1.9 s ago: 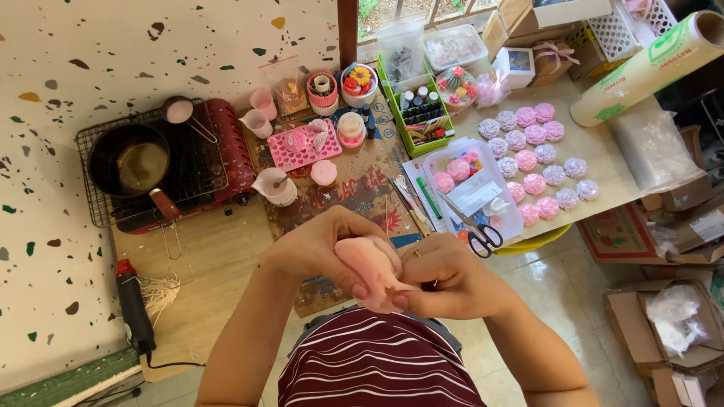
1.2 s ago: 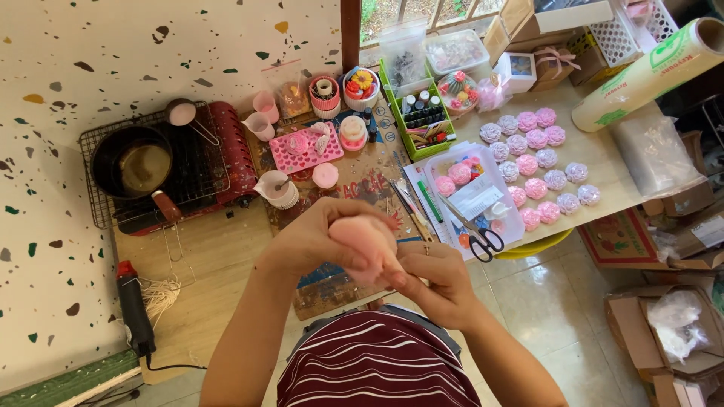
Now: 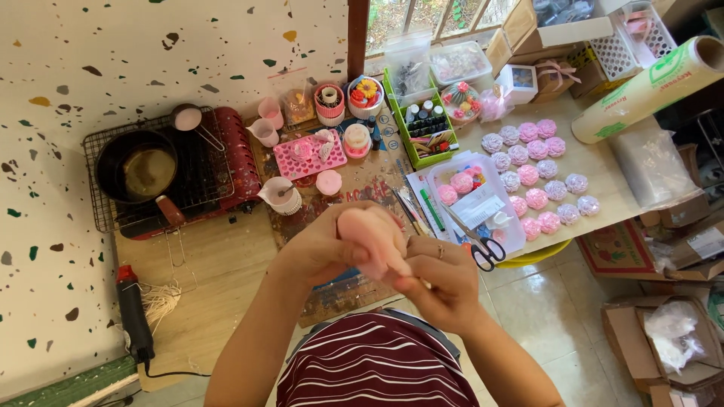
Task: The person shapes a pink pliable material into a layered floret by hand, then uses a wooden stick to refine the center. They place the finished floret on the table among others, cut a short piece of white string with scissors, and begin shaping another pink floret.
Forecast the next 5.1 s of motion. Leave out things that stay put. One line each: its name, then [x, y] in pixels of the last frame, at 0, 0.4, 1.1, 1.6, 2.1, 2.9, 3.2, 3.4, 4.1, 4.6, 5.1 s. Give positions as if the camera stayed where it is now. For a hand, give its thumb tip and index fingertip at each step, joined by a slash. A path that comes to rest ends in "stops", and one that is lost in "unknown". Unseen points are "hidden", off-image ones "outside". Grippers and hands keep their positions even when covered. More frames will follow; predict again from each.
pale pink silicone mold: [372, 241] [372, 255] [375, 282] [377, 279] [372, 248] [372, 270] [373, 271] [374, 273] [371, 244] [376, 266] [375, 262]
left hand: [366, 261]/[392, 231] [375, 286]/[393, 252] [355, 313]/[388, 271] [351, 307]/[389, 267] [374, 274]/[393, 243] [358, 300]/[382, 263] [356, 299]/[379, 265] [355, 299]/[379, 264] [375, 264]/[393, 236] [354, 286]/[389, 253] [349, 284]/[383, 249]
right hand: [392, 281]/[404, 277] [385, 302]/[421, 285] [416, 292]/[433, 298] [423, 284]/[430, 293] [374, 291]/[415, 266] [400, 281]/[429, 287] [403, 281]/[427, 284] [414, 267]/[427, 281] [390, 279]/[415, 261] [403, 279]/[430, 278] [407, 258]/[418, 273]

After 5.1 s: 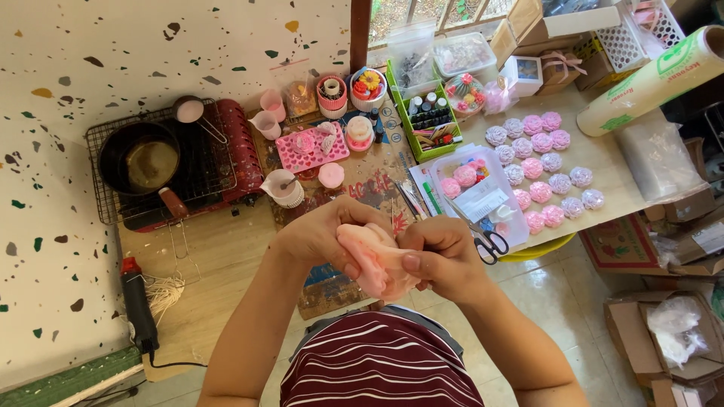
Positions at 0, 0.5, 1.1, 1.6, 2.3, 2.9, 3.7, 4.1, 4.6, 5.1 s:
pale pink silicone mold: [377, 260] [378, 261] [369, 245] [371, 276] [364, 231] [374, 279] [373, 241] [370, 269] [378, 290] [381, 289]
left hand: [350, 283]/[385, 248] [352, 284]/[382, 250] [372, 280]/[393, 243] [353, 310]/[385, 266] [369, 247]/[382, 217] [352, 314]/[387, 268] [383, 266]/[394, 223] [368, 307]/[389, 265] [359, 325]/[387, 277] [357, 323]/[384, 275]
right hand: [408, 257]/[420, 271] [417, 253]/[410, 266] [381, 296]/[411, 277] [402, 291]/[432, 290] [375, 278]/[393, 267] [408, 300]/[434, 291] [376, 292]/[415, 264] [398, 307]/[438, 288] [413, 299]/[443, 296] [421, 292]/[437, 292]

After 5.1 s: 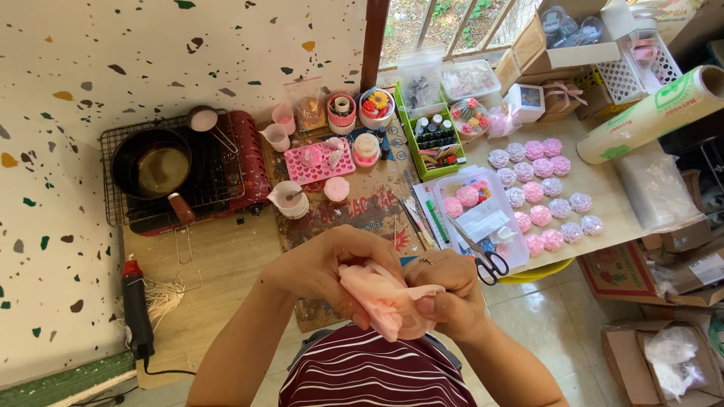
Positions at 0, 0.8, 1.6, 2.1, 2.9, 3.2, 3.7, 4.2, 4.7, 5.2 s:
pale pink silicone mold: [387, 300] [376, 277] [381, 244] [397, 278] [383, 244] [378, 245] [380, 244] [380, 245] [380, 255] [386, 252]
left hand: [363, 332]/[390, 286] [377, 311]/[394, 270] [352, 287]/[375, 223] [377, 274]/[375, 265] [375, 281]/[386, 257] [367, 269]/[368, 252] [379, 282]/[371, 267] [377, 276]/[371, 266] [383, 276]/[374, 264] [374, 269]/[379, 260]
right hand: [426, 304]/[440, 305] [403, 319]/[436, 296] [414, 232]/[405, 226] [429, 252]/[416, 257] [377, 290]/[398, 215] [375, 283]/[400, 218] [381, 280]/[405, 224] [384, 284]/[405, 225] [395, 297]/[397, 224] [413, 286]/[399, 221]

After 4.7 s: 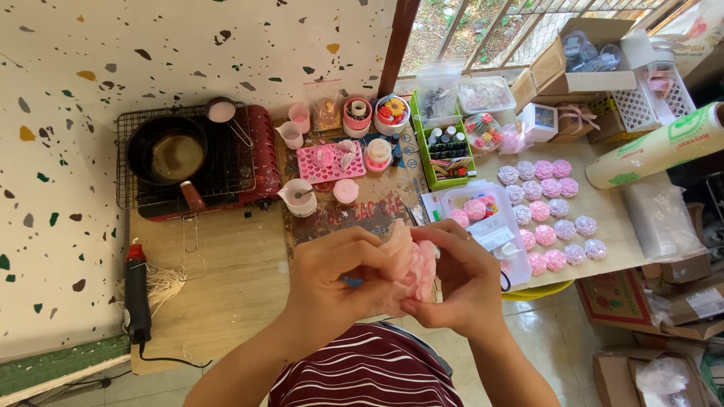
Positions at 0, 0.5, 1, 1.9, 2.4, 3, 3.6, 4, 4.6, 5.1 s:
pale pink silicone mold: [395, 262] [401, 259] [396, 239] [395, 242] [404, 241] [404, 226] [401, 234] [400, 238] [398, 257] [404, 235]
pink wax flower: [422, 269] [430, 259] [425, 247] [425, 252] [434, 250] [428, 236] [427, 246] [427, 256] [427, 260] [435, 240]
left hand: [397, 283]/[390, 270] [389, 275]/[395, 267] [405, 278]/[395, 248] [391, 274]/[385, 248] [400, 282]/[394, 267] [405, 268]/[407, 251] [398, 266]/[395, 253] [397, 273]/[395, 253] [387, 271]/[390, 245] [426, 292]/[411, 257]
right hand: [405, 305]/[412, 233] [424, 295]/[413, 230] [410, 280]/[421, 215] [415, 282]/[416, 222] [441, 262]/[414, 227] [426, 243]/[416, 216] [431, 250]/[410, 229] [408, 304]/[430, 222] [422, 298]/[419, 224] [430, 269]/[428, 210]

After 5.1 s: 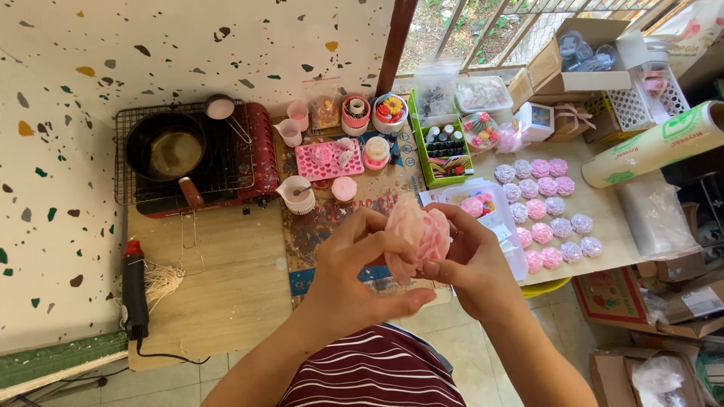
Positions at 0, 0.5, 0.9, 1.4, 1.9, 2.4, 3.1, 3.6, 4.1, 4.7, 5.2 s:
left hand: [424, 288]/[409, 253] [404, 263]/[402, 243] [404, 258]/[399, 243] [398, 254]/[394, 243] [387, 260]/[380, 243] [385, 256]/[370, 241] [394, 258]/[402, 234] [406, 259]/[402, 216] [401, 252]/[397, 224] [407, 271]/[399, 225] [400, 269]/[385, 240]
right hand: [428, 267]/[426, 209] [425, 252]/[419, 206] [427, 250]/[417, 210] [429, 256]/[411, 219] [438, 263]/[409, 226] [443, 266]/[413, 227] [447, 260]/[430, 215] [439, 237]/[420, 231] [415, 282]/[427, 212] [420, 280]/[420, 220] [425, 286]/[419, 226]

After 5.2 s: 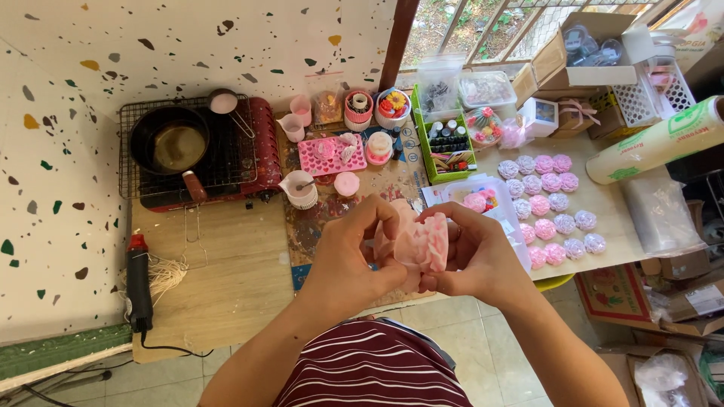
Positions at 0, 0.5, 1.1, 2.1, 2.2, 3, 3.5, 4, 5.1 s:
pale pink silicone mold: [394, 234] [397, 246] [396, 231] [390, 244] [389, 244] [394, 231] [392, 218] [389, 218] [319, 211]
pink wax flower: [430, 243] [430, 248] [428, 236] [430, 254] [432, 254] [444, 249] [437, 239] [428, 240] [454, 233]
left hand: [402, 265]/[386, 236] [395, 263]/[394, 244] [411, 268]/[406, 232] [404, 276]/[386, 258] [389, 278]/[382, 259] [389, 261]/[368, 238] [382, 233]/[362, 219] [380, 228]/[361, 216] [331, 221]/[315, 209]
right hand: [426, 282]/[421, 223] [426, 286]/[413, 231] [427, 252]/[415, 233] [439, 274]/[411, 248] [443, 275]/[413, 245] [449, 273]/[425, 227] [434, 262]/[424, 218] [423, 259]/[426, 219] [491, 225]/[412, 208]

